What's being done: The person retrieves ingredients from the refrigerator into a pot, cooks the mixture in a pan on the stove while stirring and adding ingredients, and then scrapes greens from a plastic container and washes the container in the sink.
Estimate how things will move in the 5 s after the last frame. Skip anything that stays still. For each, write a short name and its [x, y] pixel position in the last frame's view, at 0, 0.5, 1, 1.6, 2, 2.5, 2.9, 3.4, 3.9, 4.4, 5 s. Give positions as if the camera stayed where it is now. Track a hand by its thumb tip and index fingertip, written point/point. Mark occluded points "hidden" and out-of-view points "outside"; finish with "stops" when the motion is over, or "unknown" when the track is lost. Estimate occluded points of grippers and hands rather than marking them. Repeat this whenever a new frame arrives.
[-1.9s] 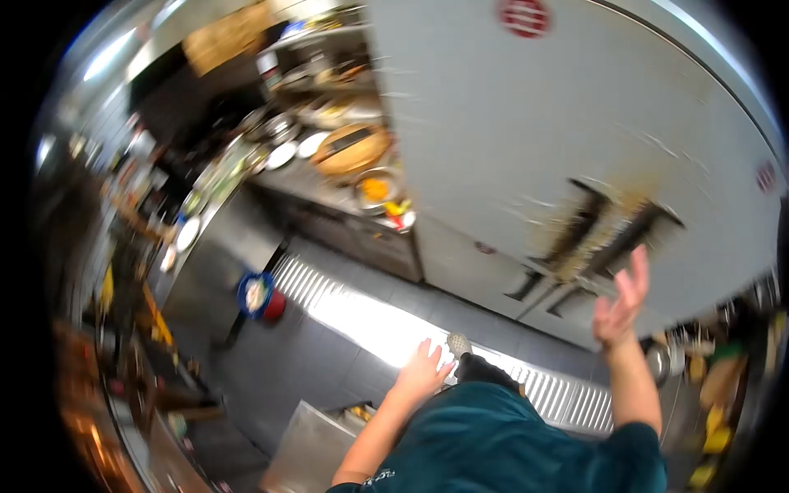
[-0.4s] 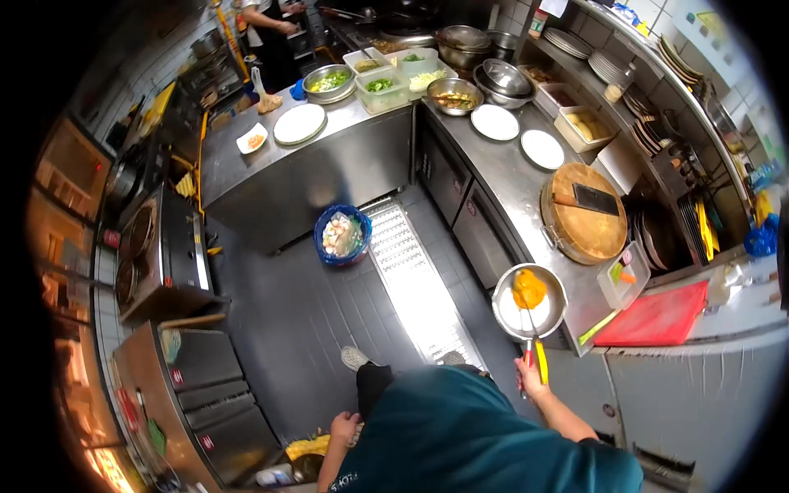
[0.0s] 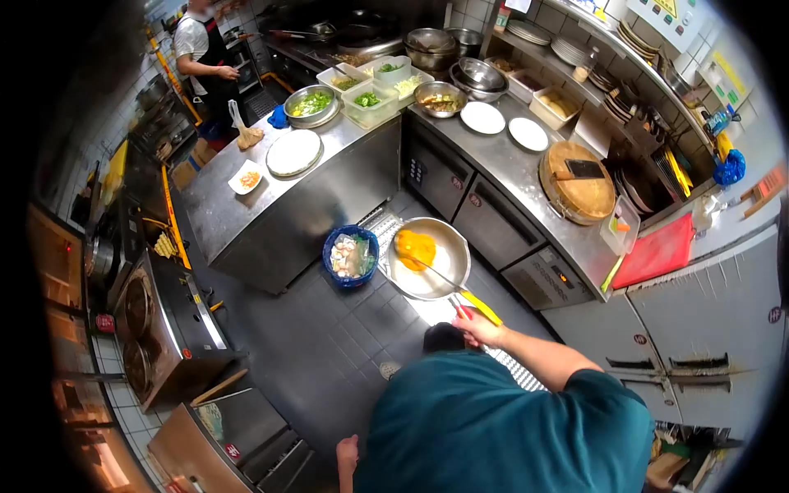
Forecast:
steel saucepan with red handle: [428, 259] [416, 231] [578, 186] [602, 175] [598, 176] [599, 169] [602, 175] [591, 156] [524, 143] [437, 143] [342, 171]
ladle with yellow handle: [452, 283] [442, 259] [580, 211] [600, 193] [594, 189] [595, 183] [599, 190] [596, 177] [537, 165] [459, 159] [371, 172]
round white plate: [529, 133] [529, 133] [529, 133] [529, 134] [535, 98] [576, 41] [577, 42] [577, 42] [577, 42] hidden hidden
left hand: [355, 435]/[358, 444] [335, 419]/[334, 418] [385, 284]/[378, 291] [522, 136]/[520, 143] [522, 90]/[523, 92] [566, 30]/[566, 33] [515, 126]/[512, 131] [475, 180]/[473, 180] [437, 201]/[434, 201] [382, 223]/[378, 222] [364, 278]/[361, 282]
right hand: [452, 323]/[459, 324] [437, 292]/[440, 293] [563, 232]/[566, 237] [580, 206]/[581, 211] [571, 201]/[573, 206] [571, 198]/[573, 203] [579, 205]/[581, 210] [586, 191]/[589, 195] [538, 180]/[541, 183] [465, 185]/[470, 185] [393, 177]/[397, 176]

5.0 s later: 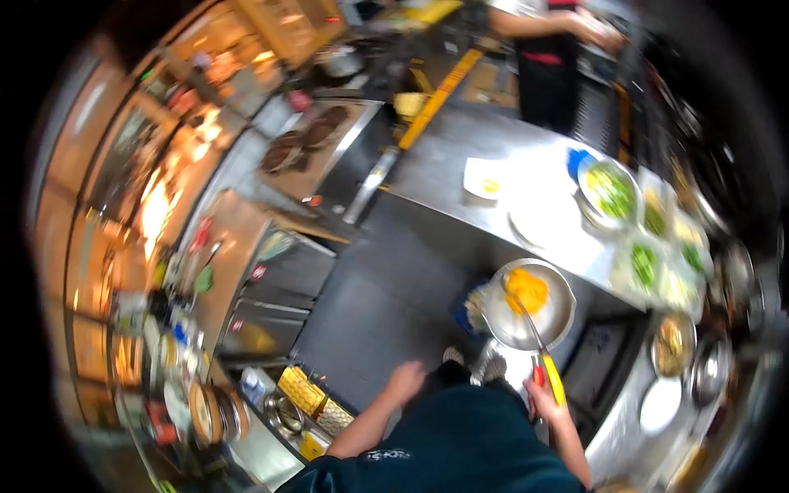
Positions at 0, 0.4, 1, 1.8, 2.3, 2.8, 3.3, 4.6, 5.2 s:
steel saucepan with red handle: [529, 306] [439, 259] [327, 179] [381, 98] [440, 57] [481, 28] outside [519, 17] [515, 18]
ladle with yellow handle: [539, 341] [459, 283] [337, 195] [382, 109] [436, 65] [480, 32] [492, 1] [520, 18] [517, 19]
steel ladle with wooden handle: hidden hidden hidden hidden hidden hidden outside [510, 1] outside
left hand: [422, 373]/[420, 369] [375, 355]/[373, 352] [288, 260]/[288, 256] [322, 143]/[326, 141] [381, 78]/[385, 78] [439, 25]/[441, 26] [454, 9]/[454, 10] [503, 15]/[501, 18] [503, 6]/[503, 7]
right hand: [525, 383]/[529, 385] [462, 326]/[469, 322] [332, 228]/[338, 227] [367, 125]/[371, 128] [417, 74]/[419, 76] [467, 35]/[470, 38] [485, 3]/[488, 5] [516, 16]/[517, 17] [513, 17]/[514, 18]

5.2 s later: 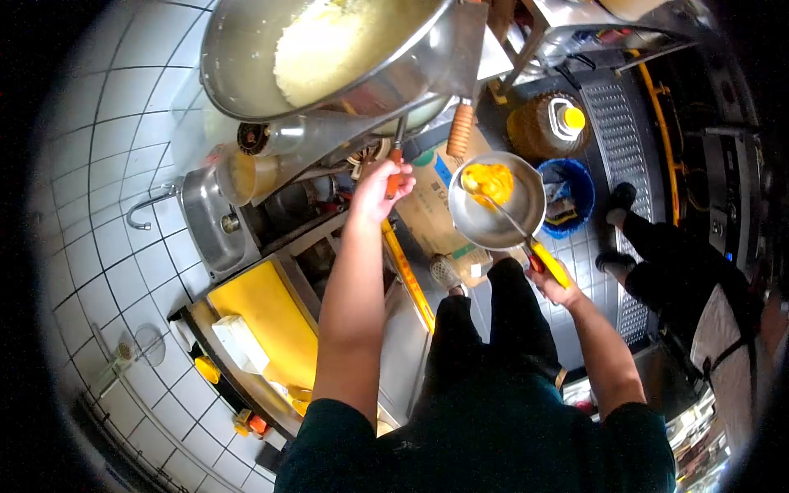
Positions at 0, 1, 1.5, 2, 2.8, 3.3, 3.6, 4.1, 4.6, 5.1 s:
steel saucepan with red handle: [497, 201] [463, 170] [460, 167] [463, 169] [574, 226] [645, 185] [667, 109] outside outside outside
ladle with yellow handle: [521, 230] [485, 196] [482, 193] [484, 198] [584, 271] [659, 326] [653, 365] [384, 101] [126, 22] outside
steel ladle with wooden handle: [398, 145] [391, 227] [416, 249] [412, 234] [370, 154] hidden hidden hidden hidden hidden
left hand: [398, 163]/[400, 161] [369, 259]/[378, 239] [390, 319]/[393, 292] [387, 315]/[378, 290] [472, 280]/[471, 257] [636, 389]/[651, 370] [559, 432]/[607, 430] [332, 371]/[342, 369] [116, 49]/[121, 39] outside
right hand: [528, 273]/[532, 273] [493, 236]/[494, 233] [485, 233]/[490, 234] [489, 238]/[492, 232] [570, 322]/[572, 333] [609, 348]/[606, 324] [617, 340]/[613, 320] [544, 199]/[542, 194] [450, 141]/[470, 158] [524, 245]/[528, 249]

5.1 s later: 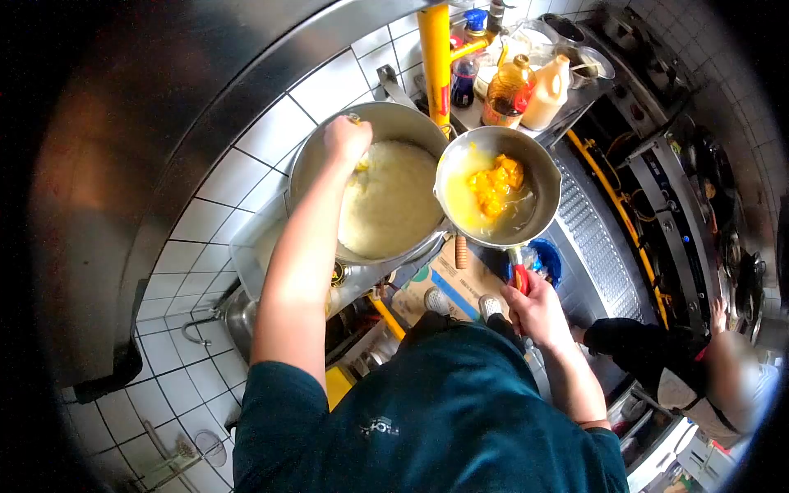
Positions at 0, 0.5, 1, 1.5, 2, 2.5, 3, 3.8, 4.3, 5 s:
steel saucepan with red handle: [498, 186] [505, 183] [493, 168] [458, 158] [503, 169] [503, 164] [453, 158] [422, 170] [390, 189] [385, 199]
ladle with yellow handle: [357, 145] [356, 161] [326, 185] [401, 225] [381, 195] [339, 197] [379, 227] [257, 273] [263, 281] [304, 316]
left hand: [365, 124]/[358, 138] [343, 157]/[349, 155] [287, 219]/[295, 203] [398, 288]/[400, 273] [386, 197]/[387, 190] [301, 210]/[310, 206] [365, 307]/[364, 286] [272, 317]/[267, 305] [266, 287]/[264, 282] [311, 369]/[301, 356]
right hand: [506, 288]/[509, 291] [508, 279]/[513, 280] [501, 267]/[504, 267] [474, 253]/[475, 253] [507, 268]/[508, 267] [508, 263]/[510, 264] [472, 259]/[474, 264] [449, 266]/[451, 266] [427, 279]/[431, 279] [437, 275]/[444, 279]

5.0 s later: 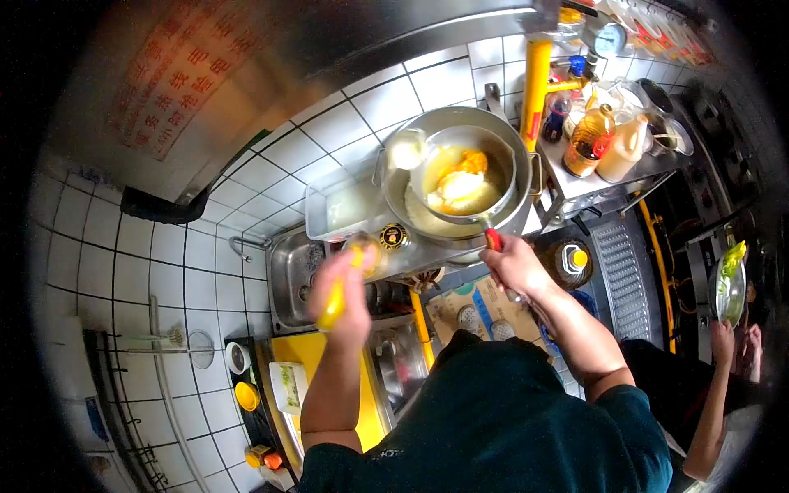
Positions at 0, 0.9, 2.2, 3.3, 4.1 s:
steel saucepan with red handle: [464, 175] [459, 167] [354, 320] outside outside
ladle with yellow handle: [371, 222] [337, 220] [371, 347] outside outside
left hand: [355, 268]/[352, 253] [338, 226]/[336, 221] [412, 401]/[402, 388] outside outside
right hand: [484, 252]/[489, 260] [478, 242]/[479, 245] [432, 370]/[435, 365] outside outside

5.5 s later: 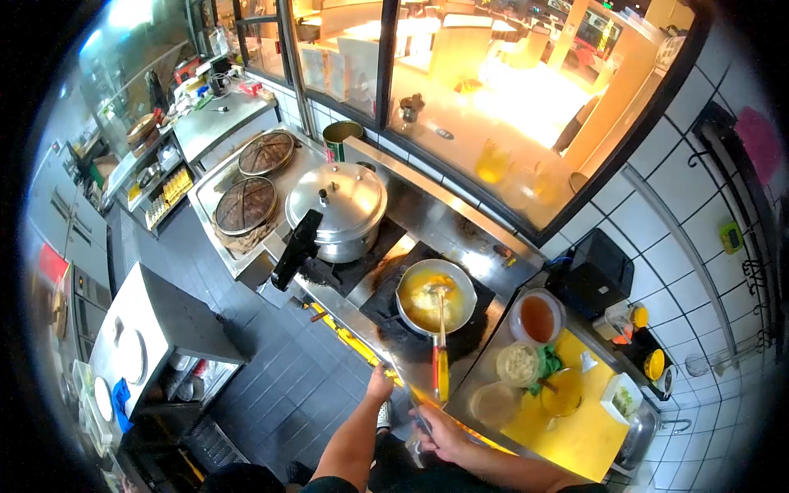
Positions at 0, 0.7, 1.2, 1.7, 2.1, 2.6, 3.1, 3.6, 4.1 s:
long black and blue gas lighter: [419, 420] [416, 358] [400, 377] [686, 211] [683, 161] [680, 185] stops
left hand: [390, 377]/[384, 364] [383, 359]/[387, 364] stops
right hand: [424, 408]/[413, 414] [418, 370]/[410, 376] [408, 402]/[410, 397] [683, 241]/[701, 231] [684, 178]/[699, 168] [597, 324]/[606, 299] [478, 473]/[476, 457] [461, 467]/[455, 450] [453, 464]/[447, 447]

